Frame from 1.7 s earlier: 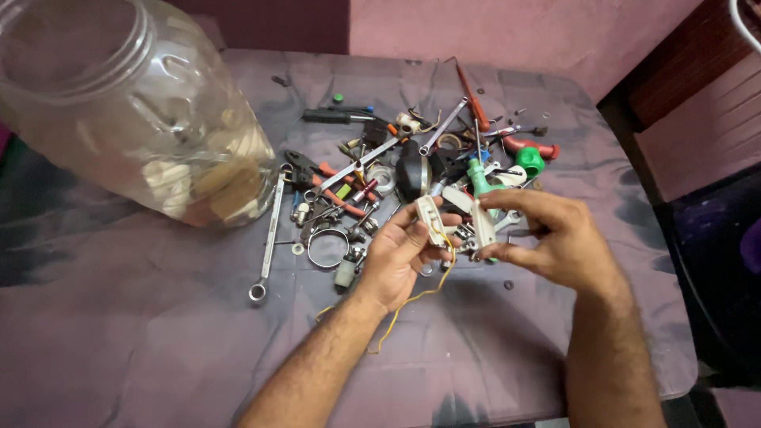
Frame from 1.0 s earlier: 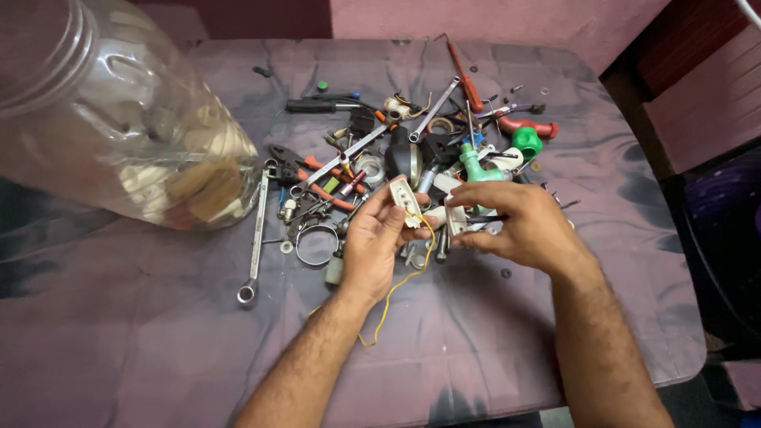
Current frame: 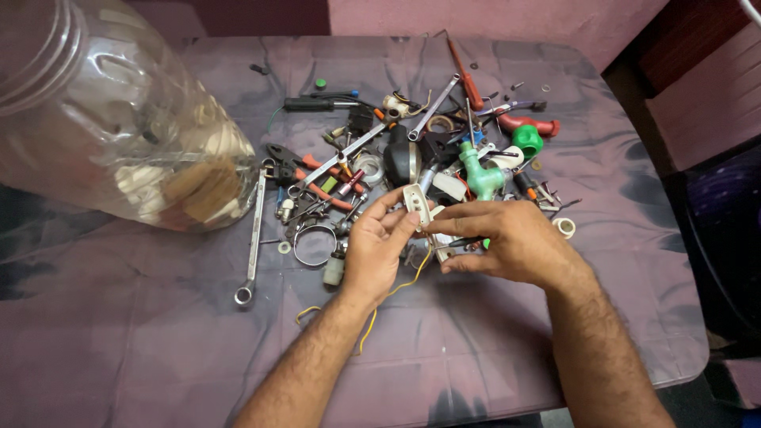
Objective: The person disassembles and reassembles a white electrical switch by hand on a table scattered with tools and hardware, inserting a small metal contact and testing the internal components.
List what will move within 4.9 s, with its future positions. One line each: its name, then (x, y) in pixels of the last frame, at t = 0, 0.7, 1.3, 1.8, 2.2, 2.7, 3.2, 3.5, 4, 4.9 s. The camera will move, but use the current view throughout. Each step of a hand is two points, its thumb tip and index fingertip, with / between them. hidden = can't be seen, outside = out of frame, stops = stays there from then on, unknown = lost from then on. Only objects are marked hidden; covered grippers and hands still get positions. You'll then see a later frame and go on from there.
white switch body: (417, 207) (422, 213) (423, 217) (419, 215) (422, 216) (418, 217) (419, 219) (419, 220) (422, 224) (409, 216)
white switch cover: (439, 246) (441, 230) (434, 224) (430, 222) (430, 221) (427, 219) (427, 219) (426, 220) (430, 223) (414, 209)
small black screwdriver: (461, 243) (473, 240) (466, 235) (461, 233) (461, 234) (458, 229) (461, 232) (460, 233) (464, 233) (464, 219)
left hand: (414, 215)/(415, 189) (426, 228)/(428, 206) (424, 227)/(429, 209) (419, 229)/(421, 217) (423, 229)/(427, 217) (421, 222)/(431, 210) (417, 222)/(431, 210) (419, 223)/(431, 210) (420, 227)/(438, 221) (417, 221)/(420, 201)
right hand: (445, 274)/(428, 225) (445, 263)/(443, 202) (437, 255)/(435, 200) (440, 252)/(429, 199) (445, 251)/(428, 201) (436, 250)/(428, 196) (437, 250)/(427, 196) (439, 252)/(426, 199) (442, 252)/(429, 193) (438, 226)/(439, 202)

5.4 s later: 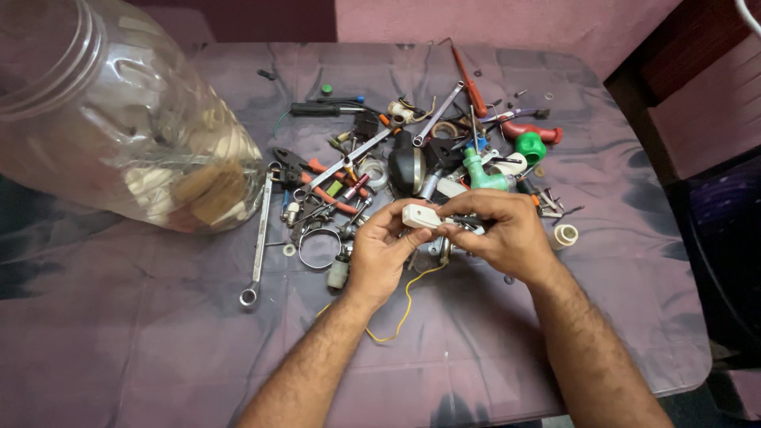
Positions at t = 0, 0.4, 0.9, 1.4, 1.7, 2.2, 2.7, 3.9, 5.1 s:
white switch body: (417, 222) (420, 226) (419, 222) (430, 236) (434, 243) (435, 248) (424, 226) (419, 228) (417, 228)
white switch cover: (422, 215) (424, 218) (429, 209) (440, 216) (440, 242) (439, 246) (427, 220) (419, 225) (417, 225)
small black screwdriver: (466, 222) (463, 224) (469, 218) (478, 220) (478, 231) (477, 238) (472, 230) (457, 225) (464, 227)
left hand: (428, 231)/(426, 204) (428, 232)/(425, 206) (418, 225)/(421, 202) (415, 220)/(436, 208) (421, 228)/(447, 219) (424, 228)/(437, 233) (433, 234)/(435, 207) (421, 231)/(426, 213) (417, 229)/(426, 212)
right hand: (445, 231)/(445, 212) (442, 232)/(441, 213) (444, 227)/(444, 209) (462, 224)/(457, 201) (466, 237)/(452, 219) (475, 242)/(447, 219) (453, 238)/(448, 208) (472, 238)/(469, 223) (449, 235)/(462, 220)

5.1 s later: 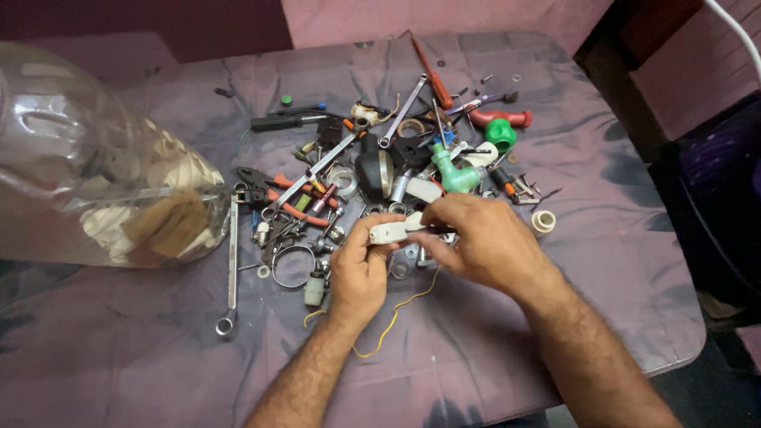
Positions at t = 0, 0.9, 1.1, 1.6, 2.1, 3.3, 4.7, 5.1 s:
small black screwdriver: (433, 229) (410, 227) (433, 217) (408, 232) (404, 236) (414, 237) (400, 231) (415, 222)
left hand: (388, 236)/(394, 218) (384, 231)/(389, 211) (385, 231)/(385, 210) (397, 239)/(398, 219) (382, 245)/(394, 216) (374, 250)/(387, 214) (367, 245)/(381, 210) (384, 233)/(378, 206)
right hand: (418, 240)/(430, 222) (411, 235)/(423, 227) (427, 226)/(428, 209) (418, 243)/(408, 223) (414, 248)/(417, 232) (406, 248)/(422, 235) (402, 240)/(411, 229) (403, 226)/(416, 219)

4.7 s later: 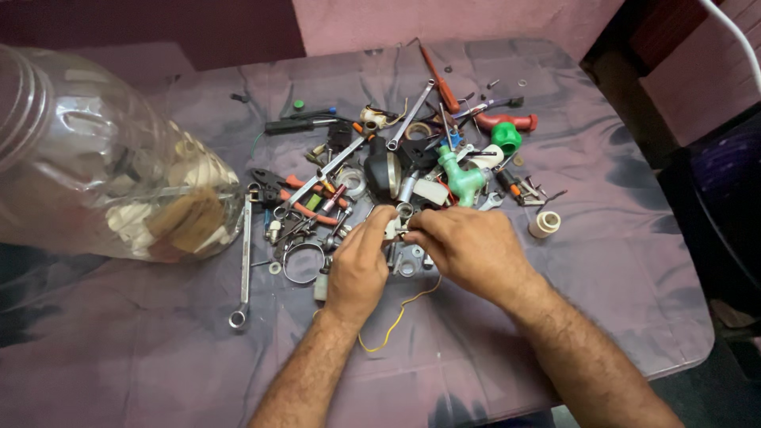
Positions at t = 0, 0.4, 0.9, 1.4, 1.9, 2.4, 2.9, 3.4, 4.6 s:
white switch body: (394, 229) (393, 226) (408, 217) (400, 217) (400, 223) (397, 219) (407, 225) (400, 223) (410, 235)
white switch cover: (394, 227) (392, 222) (410, 218) (403, 218) (402, 225) (400, 222) (410, 229) (402, 226) (412, 233)
small black screwdriver: (408, 229) (424, 221) (442, 211) (439, 212) (438, 228) (431, 220) (442, 218) hidden (427, 243)
left hand: (376, 244)/(390, 209) (392, 232)/(387, 205) (407, 233)/(403, 213) (401, 235)/(387, 212) (398, 240)/(385, 216) (396, 233)/(385, 213) (410, 247)/(388, 214) (398, 239)/(387, 214) (403, 241)/(398, 222)
right hand: (410, 239)/(419, 229) (411, 225)/(424, 218) (418, 215)/(412, 198) (417, 218)/(410, 195) (414, 232)/(414, 204) (413, 231)/(411, 201) (410, 233)/(412, 208) (417, 220)/(403, 197) (409, 246)/(414, 218)

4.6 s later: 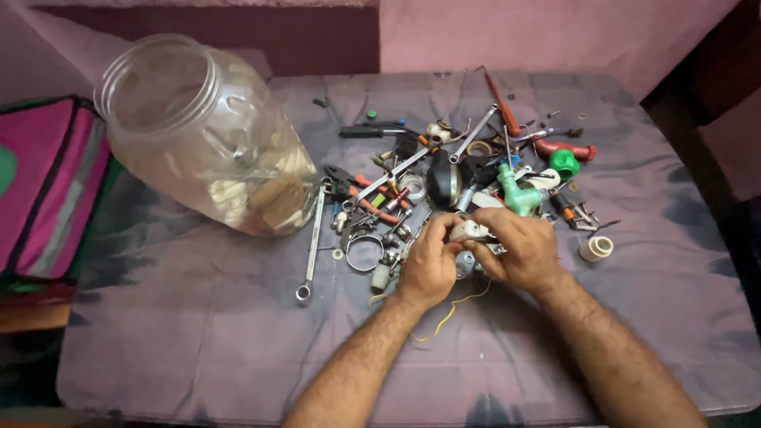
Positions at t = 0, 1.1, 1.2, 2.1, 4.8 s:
white switch body: (468, 232) (453, 217) (453, 220) (436, 209) hidden
white switch cover: (471, 231) (455, 219) (454, 223) (437, 211) hidden
left hand: (460, 238)/(457, 220) (451, 229)/(447, 207) (447, 232)/(444, 210) (435, 217)/(426, 199) unknown
right hand: (467, 242)/(476, 216) (471, 227)/(468, 200) (468, 229)/(469, 198) (470, 226)/(470, 202) (439, 217)/(443, 169)

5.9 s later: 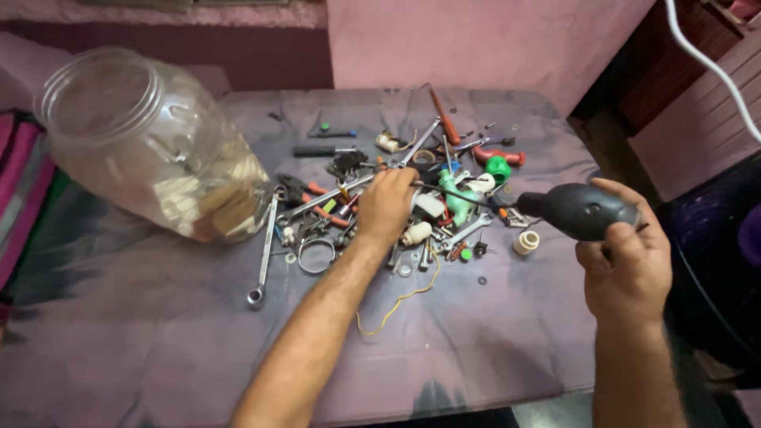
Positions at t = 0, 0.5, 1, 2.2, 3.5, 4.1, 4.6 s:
yellow wire: (396, 304) (396, 304) (396, 304) (396, 304) (396, 304) (406, 295) (351, 258)
black turn-signal lamp with cable: (583, 212) (403, 217) (105, 100) hidden (185, 183) stops
left hand: (413, 185)/(414, 179) (341, 213)/(347, 216) (49, 129)/(45, 104) (177, 212)/(155, 189) (376, 334)/(361, 309) (350, 303)/(348, 295) (295, 287)/(302, 282)
right hand: (610, 225)/(597, 185) (398, 262)/(415, 212) (127, 181)/(52, 114) (303, 194)/(292, 173) (471, 289)/(467, 273) (419, 304)/(416, 263) (369, 252)/(360, 231)

